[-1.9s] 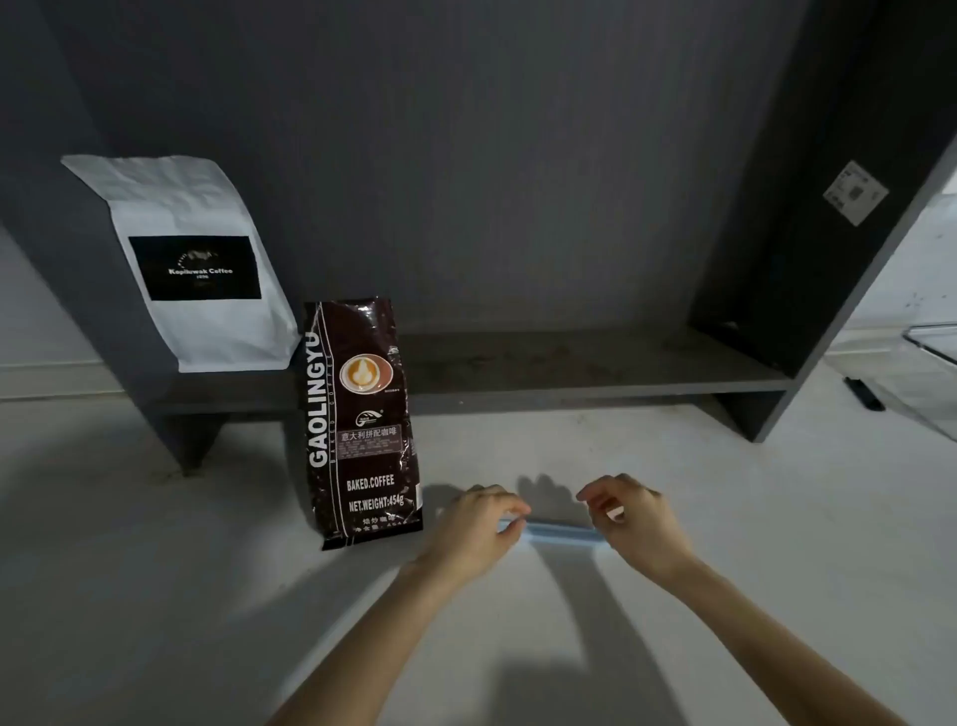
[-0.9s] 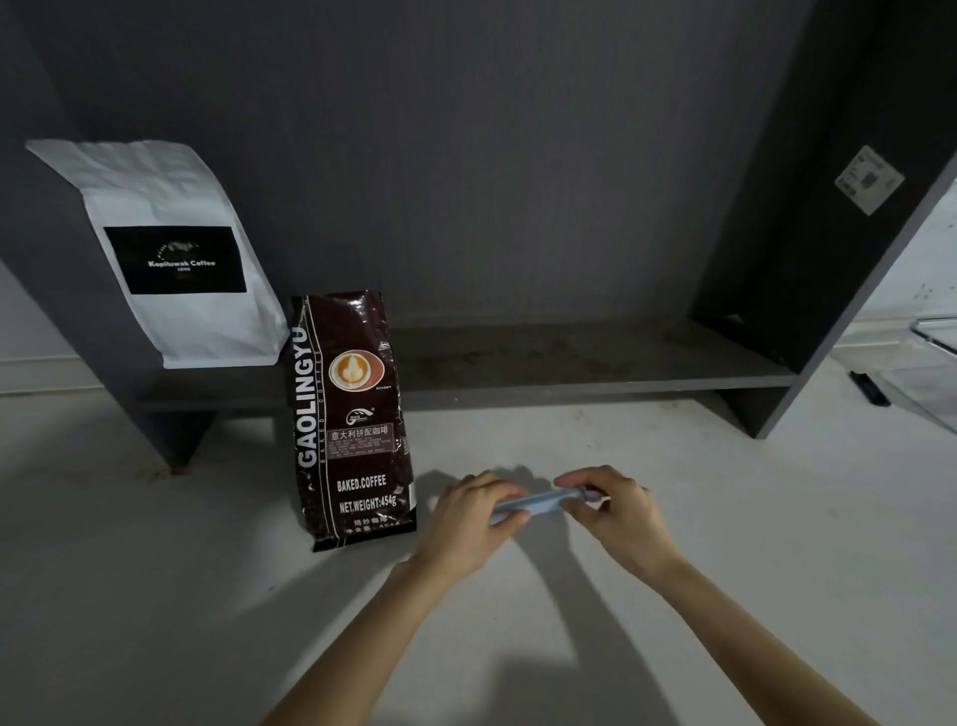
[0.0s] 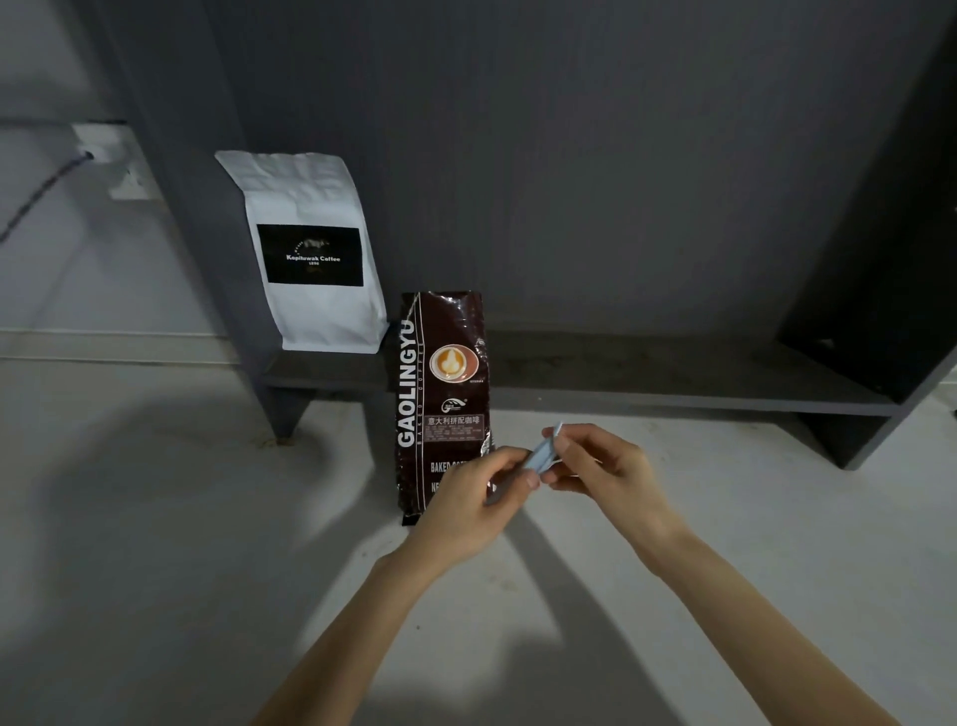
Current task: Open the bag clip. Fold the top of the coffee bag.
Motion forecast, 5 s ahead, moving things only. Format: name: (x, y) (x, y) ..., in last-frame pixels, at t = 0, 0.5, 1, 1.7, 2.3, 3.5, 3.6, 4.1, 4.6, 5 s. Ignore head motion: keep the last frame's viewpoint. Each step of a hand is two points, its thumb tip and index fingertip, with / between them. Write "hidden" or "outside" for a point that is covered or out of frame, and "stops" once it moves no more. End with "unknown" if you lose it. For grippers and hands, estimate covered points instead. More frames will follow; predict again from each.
light blue bag clip: (538, 458) (477, 525) (538, 430) (497, 481) (503, 409) (604, 383) (613, 384) (631, 351) (612, 351) (611, 353)
dark brown coffee bag: (444, 406) (444, 406) (444, 406) (444, 406) (444, 406) (450, 414) (451, 417) (510, 435) stops
left hand: (535, 467)/(543, 462) (530, 431)/(530, 441) (539, 426)/(535, 438) (467, 386)/(479, 388) (451, 361)/(463, 357) (425, 377)/(431, 368) (427, 383)/(432, 372) (487, 405)/(492, 386) (472, 384)/(490, 385) (473, 407)/(482, 378)
right hand: (554, 440)/(537, 439) (534, 424)/(520, 430) (537, 421)/(529, 440) (543, 412)/(542, 424) (519, 430)/(513, 441) (582, 411)/(574, 415) (588, 413)/(581, 417) (588, 392)/(587, 401) (554, 390)/(570, 401) (548, 408)/(568, 402)

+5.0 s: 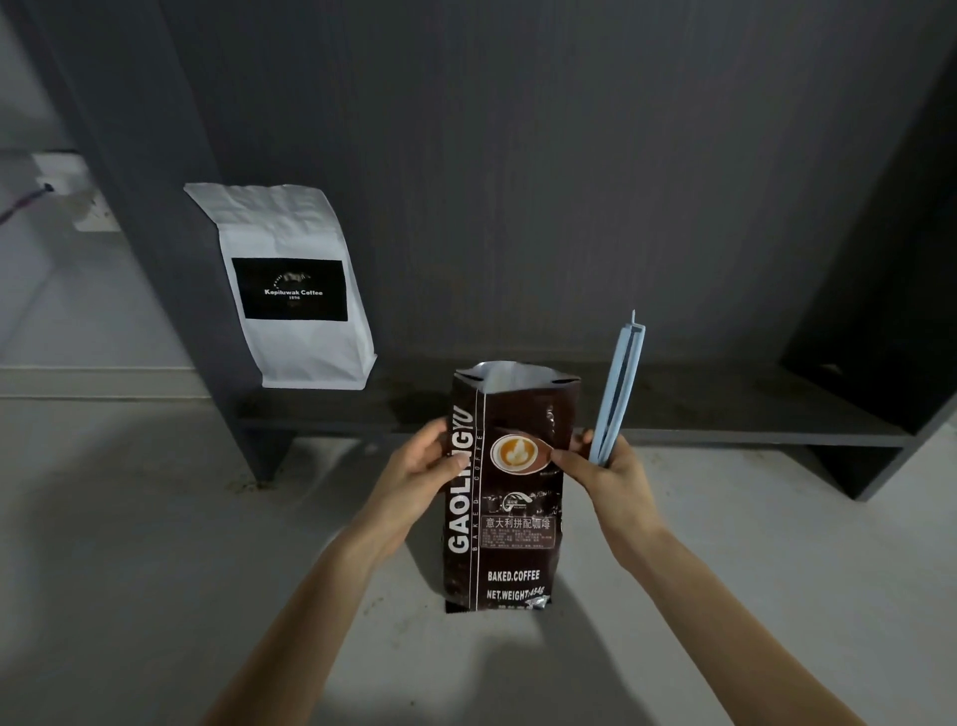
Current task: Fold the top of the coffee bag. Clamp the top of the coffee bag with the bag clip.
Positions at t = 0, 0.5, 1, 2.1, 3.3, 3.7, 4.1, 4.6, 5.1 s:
light blue bag clip: (616, 395) (598, 383) (594, 393) (572, 430) (506, 482) (506, 479) stops
dark brown coffee bag: (507, 488) (505, 526) (502, 525) (510, 531) (503, 550) (498, 553) (496, 554) (490, 550) (486, 553)
left hand: (468, 455)/(478, 424) (449, 461)/(475, 450) (486, 459)/(490, 440) (485, 458)/(491, 442) (489, 478)/(487, 460) (489, 479)/(495, 465) (489, 478)/(492, 464) (490, 479)/(487, 460) (491, 482)/(492, 466)
right hand: (549, 454)/(571, 449) (556, 438)/(546, 440) (538, 452)/(570, 454) (595, 464)/(583, 426) (537, 480)/(539, 453) (526, 484)/(533, 460) stops

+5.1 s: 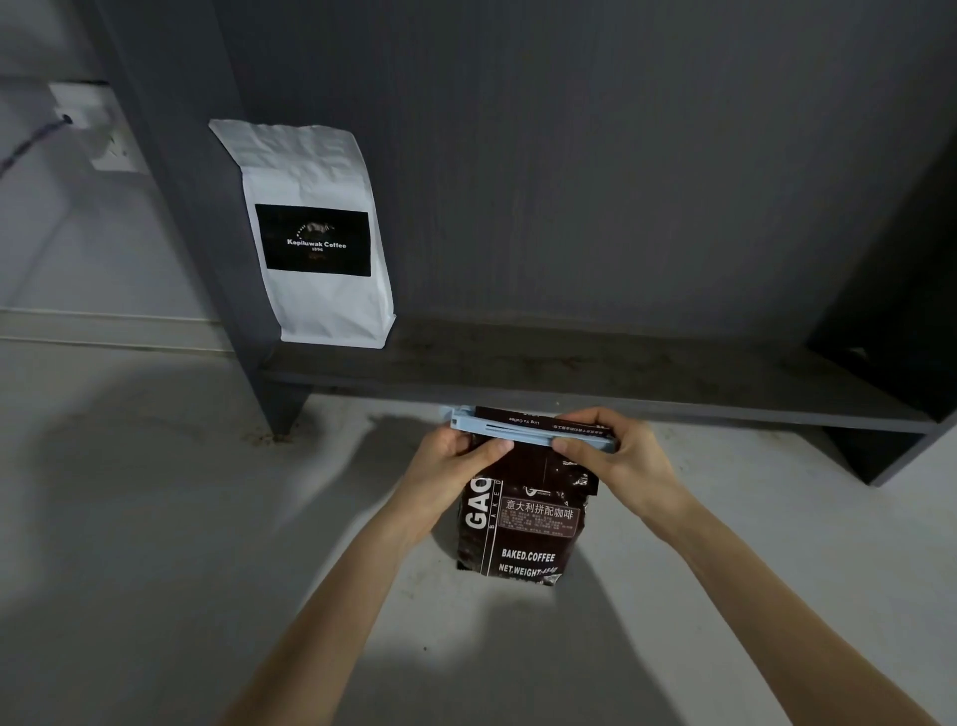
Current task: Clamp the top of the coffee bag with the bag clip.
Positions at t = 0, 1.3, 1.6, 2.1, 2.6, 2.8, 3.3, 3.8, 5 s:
light blue bag clip: (529, 433) (521, 442) (512, 442) (518, 441) (514, 437) (513, 444) (516, 441) stops
left hand: (514, 441)/(516, 426) (475, 439)/(485, 431) (475, 441)/(483, 430) (486, 435)/(485, 430) (487, 437)/(487, 431) (482, 446)/(486, 425) (478, 442)/(484, 433) (486, 437)/(483, 429) (487, 436)/(475, 430)
right hand: (550, 439)/(555, 421) (536, 455)/(532, 425) (523, 453)/(529, 437) (525, 450)/(525, 422) (525, 447)/(527, 429) (524, 455)/(523, 435) (526, 459)/(524, 432) (528, 450)/(524, 430) (527, 444)/(526, 428)

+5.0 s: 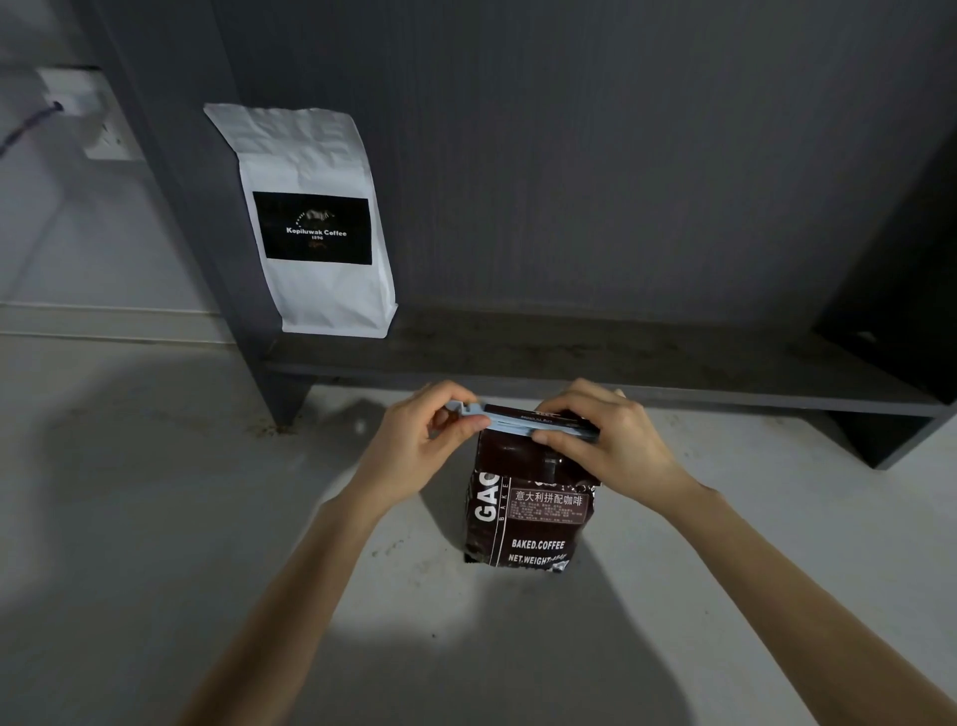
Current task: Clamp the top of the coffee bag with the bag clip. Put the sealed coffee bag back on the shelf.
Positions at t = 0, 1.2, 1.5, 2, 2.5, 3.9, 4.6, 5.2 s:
light blue bag clip: (523, 424) (530, 415) (529, 416) (526, 421) (515, 395) (490, 241) (450, 173) (448, 188)
dark brown coffee bag: (528, 494) (528, 487) (530, 488) (533, 491) (525, 478) (494, 339) (457, 256) (452, 260)
left hand: (494, 424)/(481, 418) (475, 413)/(478, 413) (470, 415)/(480, 410) (470, 428)/(478, 418) (496, 468)/(495, 432) (448, 311)/(444, 276) (424, 288)/(408, 261) (421, 299)/(397, 272)
right hand: (534, 432)/(532, 416) (570, 426)/(566, 393) (577, 420)/(573, 404) (573, 414)/(576, 394) (568, 467)/(574, 432) (548, 322)/(546, 328) (503, 243)/(500, 241) (472, 290)/(491, 259)

